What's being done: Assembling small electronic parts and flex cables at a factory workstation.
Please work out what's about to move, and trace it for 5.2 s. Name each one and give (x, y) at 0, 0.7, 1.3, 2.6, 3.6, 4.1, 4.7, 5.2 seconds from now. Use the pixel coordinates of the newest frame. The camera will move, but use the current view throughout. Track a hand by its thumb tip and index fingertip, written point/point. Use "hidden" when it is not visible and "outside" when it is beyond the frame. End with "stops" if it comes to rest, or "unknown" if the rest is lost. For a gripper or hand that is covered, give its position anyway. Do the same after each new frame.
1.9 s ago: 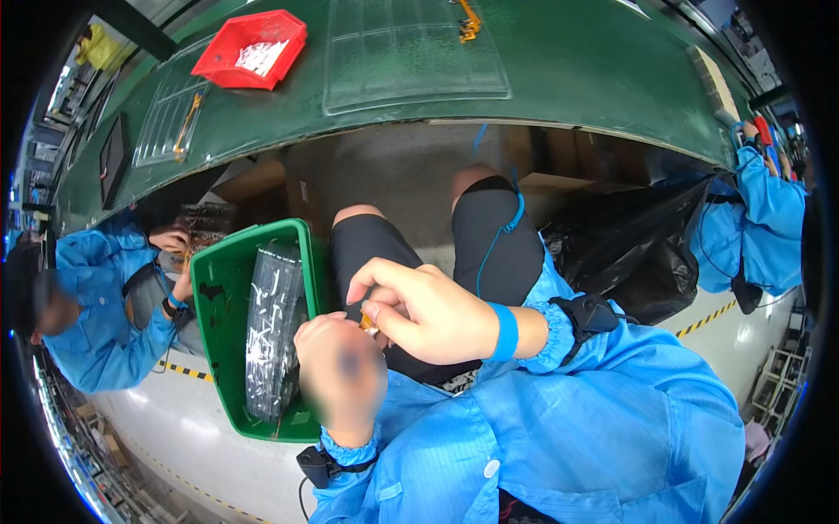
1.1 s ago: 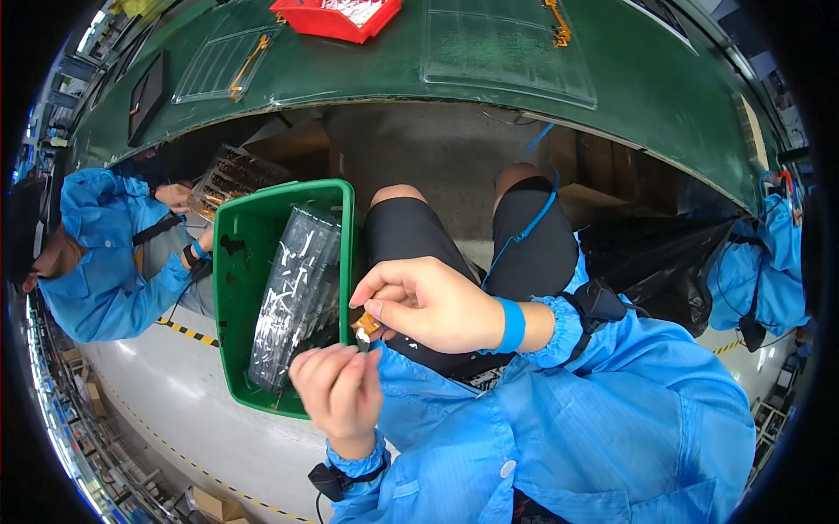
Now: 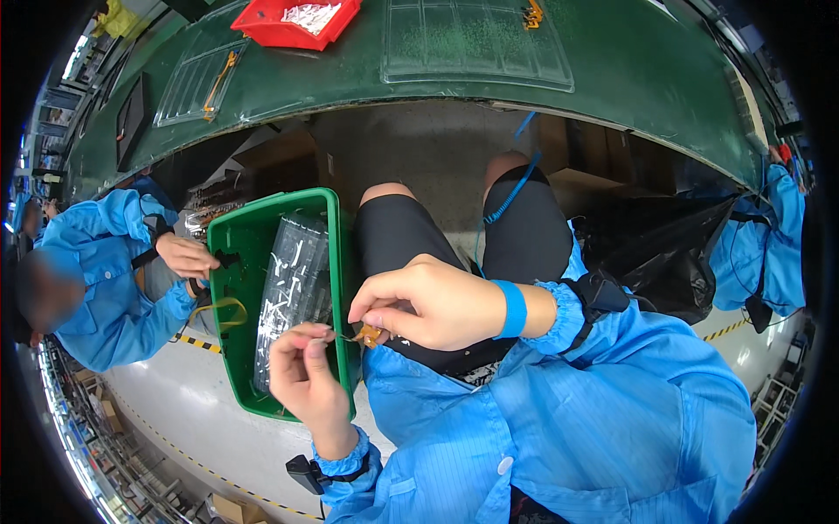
orange flex cable: (368, 335) (394, 344) (431, 318) (403, 282) (406, 308) (430, 303) (424, 284) (419, 284)
left hand: (315, 336)/(311, 338) (380, 354)/(382, 364) (424, 325)/(423, 320) (276, 360)/(273, 355) (360, 309)/(362, 302) (406, 293)/(396, 280) (432, 291)/(424, 284) (410, 292)/(407, 285)
right hand: (372, 322)/(359, 319) (399, 330)/(382, 331) (445, 320)/(444, 321) (423, 292)/(413, 296) (454, 310)/(443, 304) (459, 267)/(440, 256) (435, 282)/(418, 282) (439, 296)/(422, 289)

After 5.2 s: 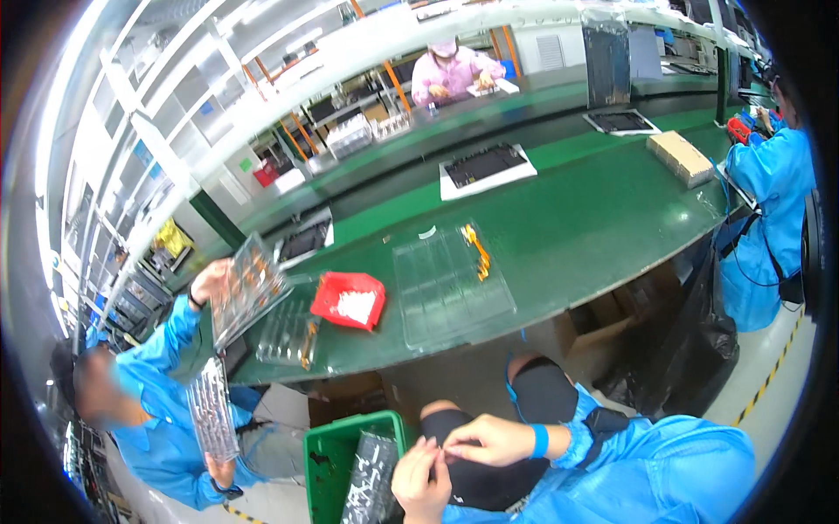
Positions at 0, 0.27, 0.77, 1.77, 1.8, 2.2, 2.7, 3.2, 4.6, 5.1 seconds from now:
orange flex cable: (442, 449) (447, 463) (451, 446) (452, 461) (452, 460) (451, 460) (451, 459) (459, 455) (457, 453) (456, 461)
left hand: (437, 454)/(434, 450) (433, 454)/(434, 453) (326, 468)/(327, 465) (442, 471)/(441, 466) (443, 471)/(442, 465) (442, 470)/(442, 464) (441, 468)/(442, 462) (447, 467)/(446, 460) stops
right hand: (453, 453)/(446, 453) (458, 458)/(454, 460) (468, 445)/(462, 451) (459, 471)/(454, 466) (459, 471)/(454, 465) (458, 470)/(456, 468) (457, 469)/(456, 468) (463, 462)/(462, 465) (466, 461)/(461, 458) (471, 469)/(466, 461)

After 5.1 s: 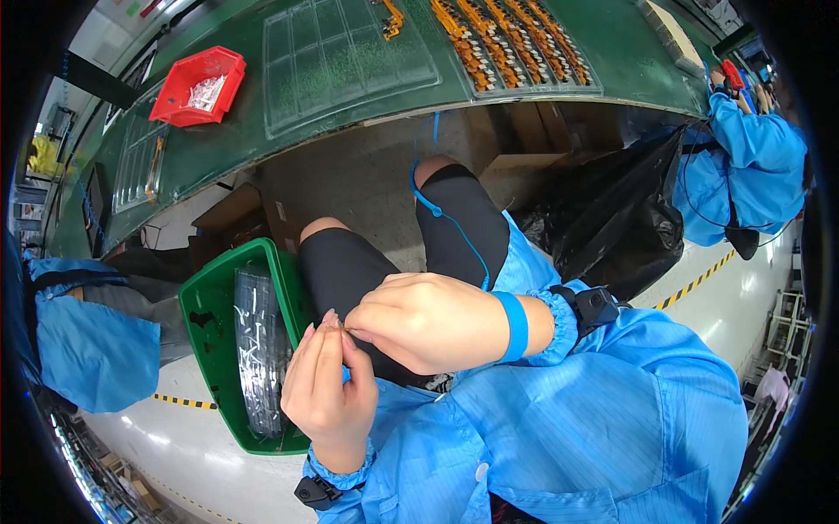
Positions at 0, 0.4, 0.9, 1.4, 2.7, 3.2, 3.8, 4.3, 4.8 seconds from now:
orange flex cable: (343, 327) (348, 329) (356, 280) (322, 288) (277, 288) (130, 201) (146, 113) (168, 104) (164, 108)
left hand: (335, 335)/(330, 321) (342, 339)/(336, 328) (260, 391)/(254, 390) (255, 396)/(265, 412) (253, 293)/(252, 274) (108, 194)/(113, 190) (132, 114)/(136, 113) (157, 105)/(158, 103) (150, 111)/(147, 114)
right hand: (370, 341)/(359, 327) (374, 338)/(365, 326) (362, 290)/(350, 301) (333, 304)/(317, 297) (317, 279)/(309, 267) (351, 261)/(343, 261) (387, 252)/(380, 250) (400, 251)/(393, 251) (389, 249)/(384, 252)

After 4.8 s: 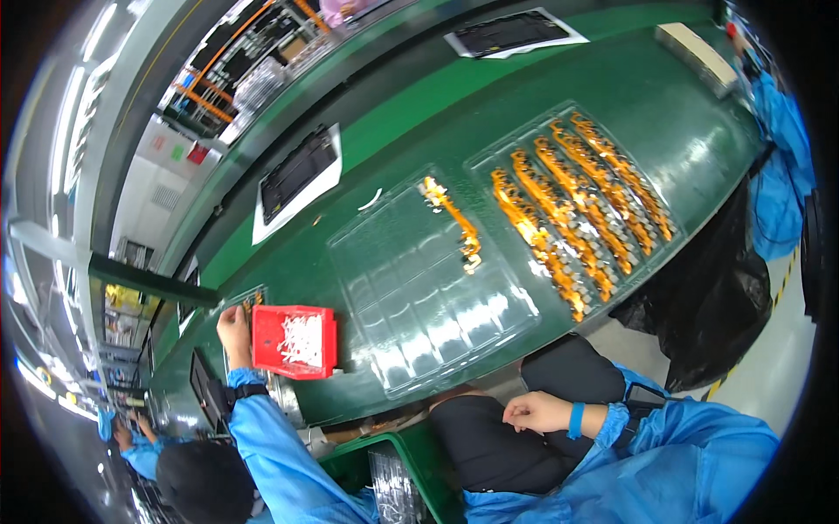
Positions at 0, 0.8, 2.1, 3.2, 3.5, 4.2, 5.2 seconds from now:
orange flex cable: (465, 231) (463, 239) (511, 479) (464, 521) (491, 495) outside (486, 522)
left hand: (238, 308)/(236, 308) (471, 267)/(457, 256) (455, 507)/(458, 502) outside outside/(467, 522) (490, 516)/(485, 522) outside
right hand: (510, 420)/(506, 422) (505, 423)/(503, 426) (536, 428)/(505, 461) (496, 494)/(489, 499) (499, 514)/(493, 508) (503, 519)/(505, 523) (490, 508)/(486, 514)

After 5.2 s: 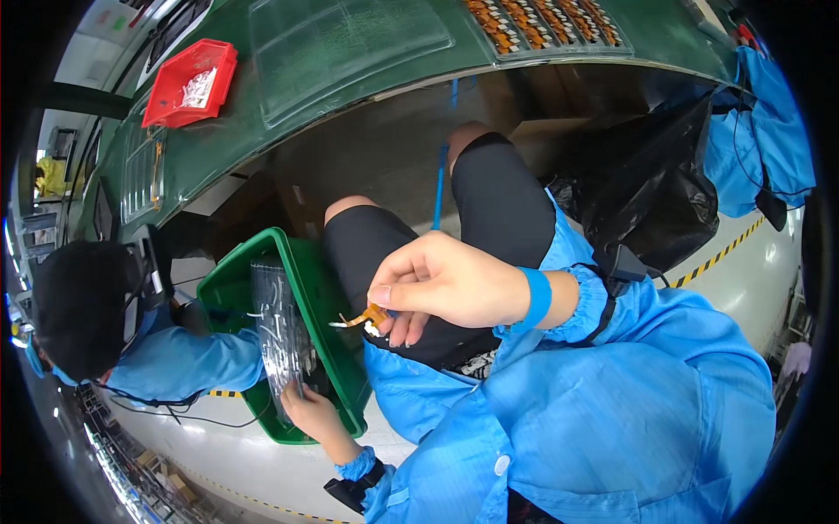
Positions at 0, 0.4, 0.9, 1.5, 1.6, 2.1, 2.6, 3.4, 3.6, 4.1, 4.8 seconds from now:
orange flex cable: (368, 317) (369, 338) (380, 337) (380, 348) (379, 351) (379, 338) (379, 338) (379, 298) (396, 321) (367, 314) (362, 325)
left hand: (304, 385)/(292, 381) (375, 349)/(367, 359) (375, 343)/(367, 350) (370, 347)/(363, 349) (365, 344)/(359, 347) (294, 380)/(293, 381) (342, 354)/(324, 328) (343, 311)/(350, 314) (365, 329)/(374, 333) (357, 310)/(351, 303) (327, 334)/(328, 322)
right hand: (376, 296)/(371, 315) (366, 323)/(367, 334) (378, 329)/(378, 328) (382, 338)/(382, 340) (382, 343)/(382, 344) (386, 324)/(382, 331) (373, 327)/(370, 333) (384, 267)/(394, 276) (403, 302)/(400, 308) (395, 321)/(390, 319) (393, 327)/(385, 320)

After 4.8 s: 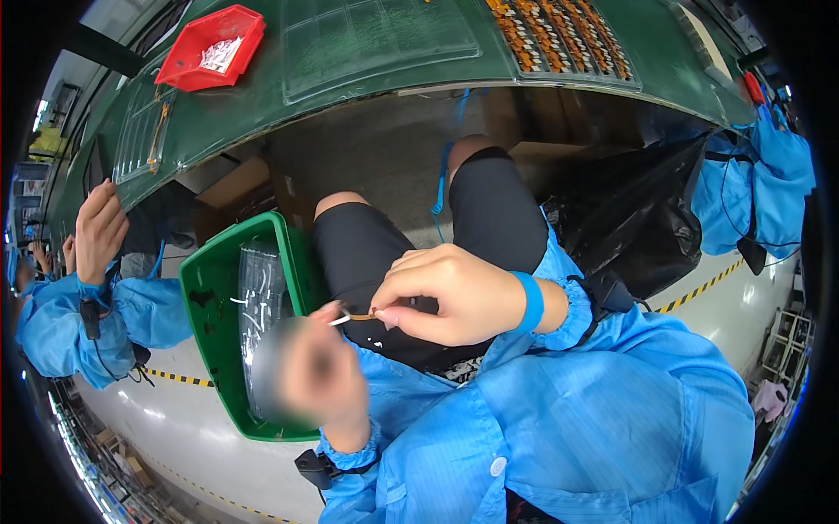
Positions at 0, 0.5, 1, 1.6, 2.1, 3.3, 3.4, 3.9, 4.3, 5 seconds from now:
orange flex cable: (359, 317) (345, 287) (365, 316) (369, 322) (370, 313) (358, 303) (352, 315) (374, 298) (386, 277) (387, 284)
left hand: (320, 323)/(323, 311) (276, 392)/(274, 393) (335, 326)/(362, 312) (365, 326)/(387, 345) (371, 323)/(362, 321) (262, 383)/(253, 379) (292, 363)/(297, 346) (364, 311)/(372, 302) (376, 292)/(378, 286) (373, 288)/(377, 284)
right hand: (394, 321)/(385, 313) (385, 283)/(371, 292) (399, 309)/(389, 315) (391, 323)/(392, 319) (394, 309)/(396, 308) (389, 302)/(385, 309) (379, 311)/(382, 318) (408, 296)/(407, 294) (404, 289)/(408, 293) (408, 295)/(405, 293)

